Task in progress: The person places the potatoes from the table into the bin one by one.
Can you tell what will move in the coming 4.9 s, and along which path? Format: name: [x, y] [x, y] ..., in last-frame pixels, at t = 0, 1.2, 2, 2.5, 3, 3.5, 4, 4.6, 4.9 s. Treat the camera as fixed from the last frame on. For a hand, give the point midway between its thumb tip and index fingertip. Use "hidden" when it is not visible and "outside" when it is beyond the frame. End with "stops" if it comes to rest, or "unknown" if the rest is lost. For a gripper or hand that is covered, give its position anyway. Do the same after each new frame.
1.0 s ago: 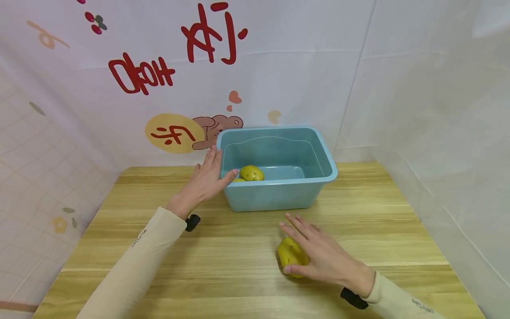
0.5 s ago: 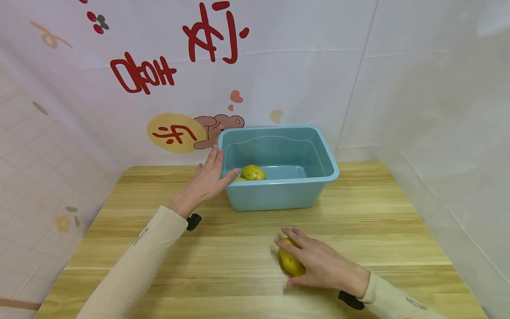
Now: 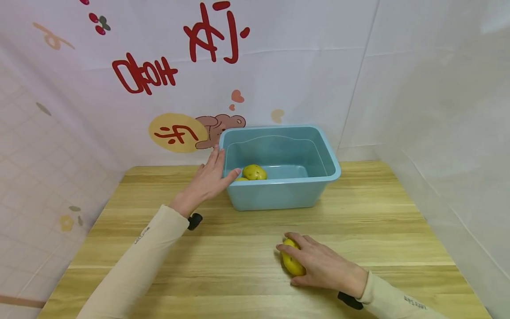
yellow potato: [295, 257] [305, 237] [309, 211] [308, 184] [303, 166] [298, 157] [292, 157] [289, 158] [288, 160]
right hand: [284, 267] [294, 241] [298, 211] [297, 184] [291, 164] [286, 155] [283, 154] [282, 155] [283, 158]

